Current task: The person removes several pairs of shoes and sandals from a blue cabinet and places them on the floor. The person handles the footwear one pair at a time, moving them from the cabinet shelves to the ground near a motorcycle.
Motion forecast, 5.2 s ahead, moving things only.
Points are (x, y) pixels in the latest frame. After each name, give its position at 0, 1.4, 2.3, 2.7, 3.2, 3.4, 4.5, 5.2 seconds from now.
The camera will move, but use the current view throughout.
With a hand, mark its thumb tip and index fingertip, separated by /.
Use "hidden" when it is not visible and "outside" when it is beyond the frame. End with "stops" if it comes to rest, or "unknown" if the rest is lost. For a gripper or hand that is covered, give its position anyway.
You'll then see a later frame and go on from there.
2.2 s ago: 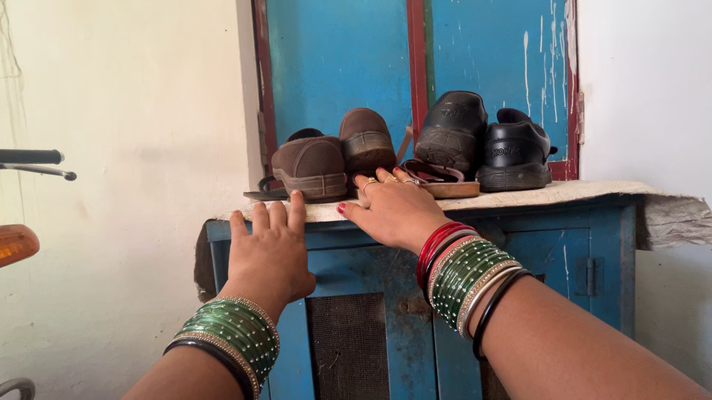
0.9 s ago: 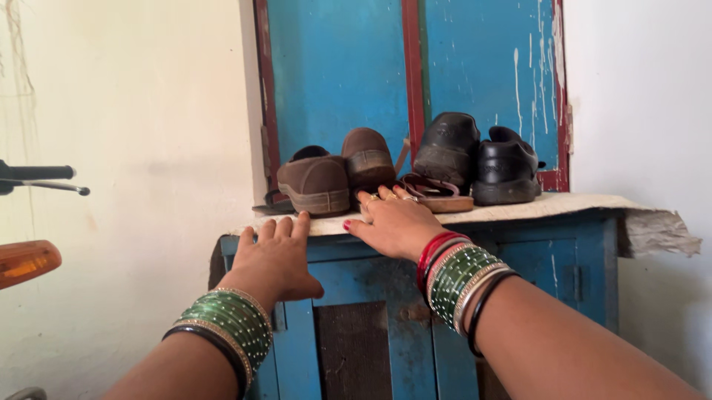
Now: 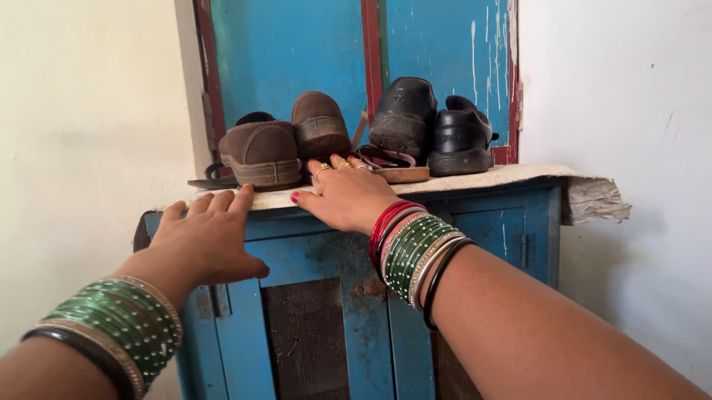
brown slip-on shoe: (260, 153) (258, 136) (248, 138) (230, 97) hidden hidden hidden hidden
brown slip-on shoe: (319, 126) (301, 105) (312, 134) (299, 52) outside hidden hidden hidden
left hand: (263, 274)/(246, 189) (282, 165)/(255, 137) (289, 175)/(257, 149) (269, 161)/(244, 121) outside unknown
right hand: (298, 193)/(317, 166) (295, 150)/(285, 115) (296, 140)/(305, 119) (289, 131)/(301, 115) outside unknown

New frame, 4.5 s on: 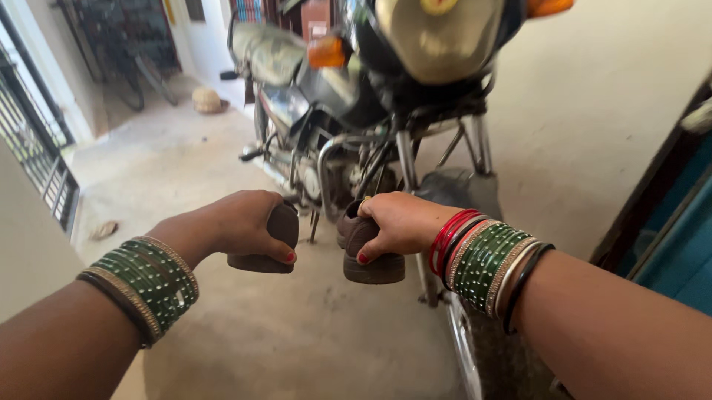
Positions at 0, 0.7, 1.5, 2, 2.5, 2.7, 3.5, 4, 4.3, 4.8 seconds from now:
brown slip-on shoe: (271, 238) (289, 328) (285, 372) (285, 372) hidden hidden hidden hidden hidden hidden
brown slip-on shoe: (369, 244) (348, 326) (343, 375) (343, 375) hidden hidden hidden hidden hidden hidden
left hand: (288, 259)/(276, 223) (304, 336)/(301, 312) (310, 296)/(312, 274) (383, 216)/(383, 175) outside outside unknown
right hand: (363, 260)/(364, 222) (343, 343)/(342, 314) (314, 308)/(316, 268) (394, 230)/(385, 186) outside unknown

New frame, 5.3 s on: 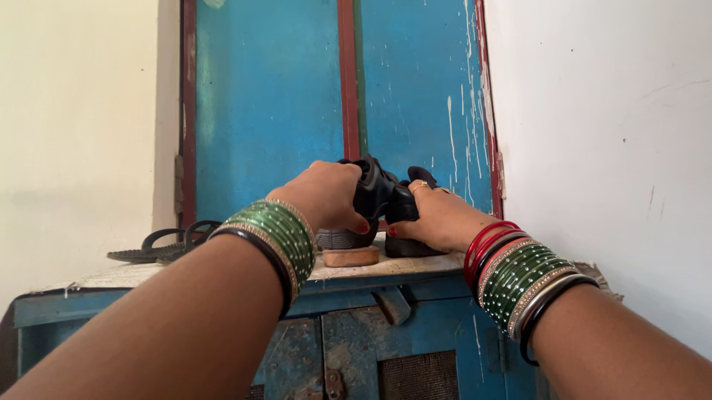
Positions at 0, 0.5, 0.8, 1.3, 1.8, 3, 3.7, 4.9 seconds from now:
black strap shoe: (362, 202) (376, 172) (387, 135) (412, 43) hidden hidden hidden hidden
black strap shoe: (411, 213) (425, 201) (444, 177) (471, 157) (400, 57) hidden hidden hidden
left hand: (367, 234)/(350, 197) (371, 227)/(361, 199) (360, 224)/(368, 208) (324, 181)/(332, 164) (201, 83)/(177, 46) unknown
right hand: (390, 231)/(414, 200) (400, 231)/(417, 192) (414, 227)/(421, 194) (431, 210)/(446, 182) (344, 136)/(378, 75) unknown

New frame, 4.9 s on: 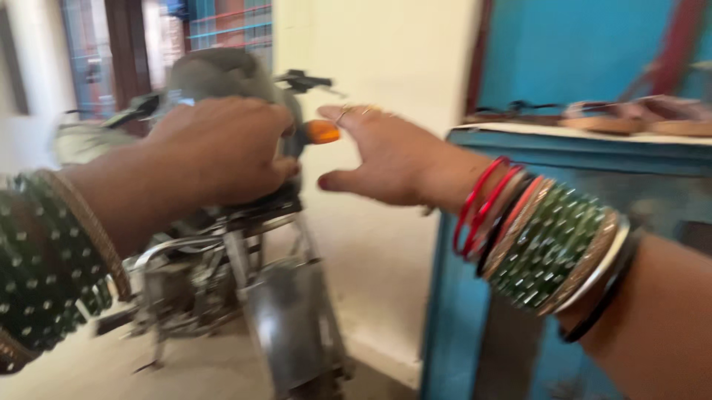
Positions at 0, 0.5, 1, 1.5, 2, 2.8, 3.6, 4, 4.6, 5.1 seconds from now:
pink strappy sandal: (601, 118) (601, 118) (601, 118) (638, 103) (628, 106) (637, 103) (630, 101) (622, 61) outside outside
pink strappy sandal: (674, 116) (674, 116) (674, 116) (687, 99) (686, 106) (701, 99) (707, 95) outside outside outside
left hand: (288, 173)/(272, 148) (520, 109)/(498, 96) (648, 100)/(611, 77) (676, 107)/(625, 104) (653, 113)/(603, 106) (652, 109)/(617, 114) (635, 117)/(594, 109) (634, 90)/(585, 72) outside outside
right hand: (320, 185)/(327, 106) (578, 93)/(604, 46) (698, 74)/outside (681, 99)/(704, 112) (684, 103)/(704, 125) (680, 114)/outside (680, 113)/outside outside outside outside

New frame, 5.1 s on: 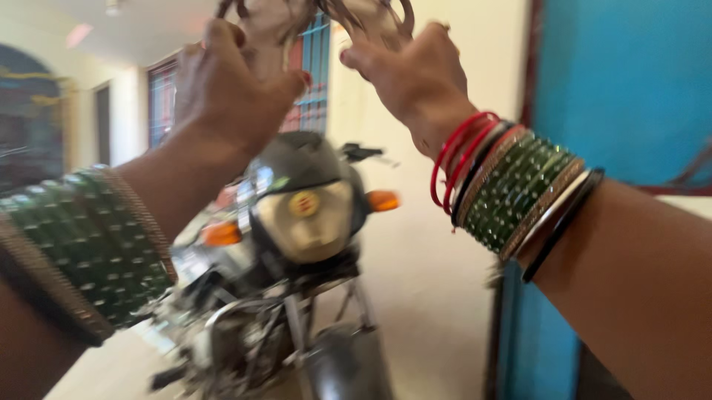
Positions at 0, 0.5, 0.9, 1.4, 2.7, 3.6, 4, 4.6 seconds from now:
pink strappy sandal: (269, 28) outside outside outside hidden hidden hidden hidden
pink strappy sandal: (373, 20) (37, 164) (81, 358) outside hidden hidden hidden hidden
left hand: (302, 85)/(233, 36) outside outside outside (269, 291)/(249, 270) (521, 198)/(501, 188) (533, 207)/(517, 201) (533, 191)/(518, 199)
right hand: (347, 56)/(390, 58) (90, 193)/(127, 206) (65, 385)/(116, 379) outside (282, 267)/(319, 220) (550, 176)/(576, 159) (546, 183)/(571, 195) (563, 191)/(580, 194)

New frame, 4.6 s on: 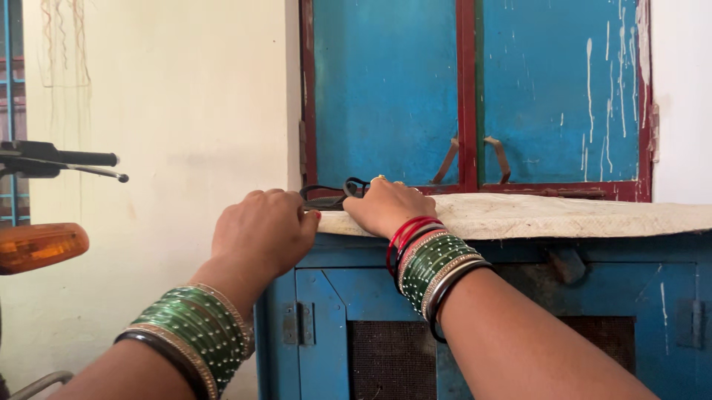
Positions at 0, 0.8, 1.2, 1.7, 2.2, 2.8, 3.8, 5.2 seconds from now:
black flip-flop: (318, 199) (318, 199) (319, 199) (324, 200) (314, 198) (307, 191) (311, 194) (170, 110)
black flip-flop: (355, 194) (355, 196) (357, 194) (361, 197) (357, 198) (371, 187) (354, 195) (231, 85)
left hand: (312, 210)/(296, 222) (327, 203)/(292, 193) (335, 215)/(305, 214) (327, 212)/(310, 209) (317, 207)/(297, 199) (282, 201)/(273, 183) (294, 175)/(278, 181) (97, 93)/(100, 106)
right hand: (354, 205)/(374, 206) (356, 206)/(373, 208) (350, 194)/(380, 198) (359, 213)/(382, 208) (364, 204)/(378, 212) (370, 190)/(392, 186) (358, 208)/(376, 210) (292, 112)/(339, 108)

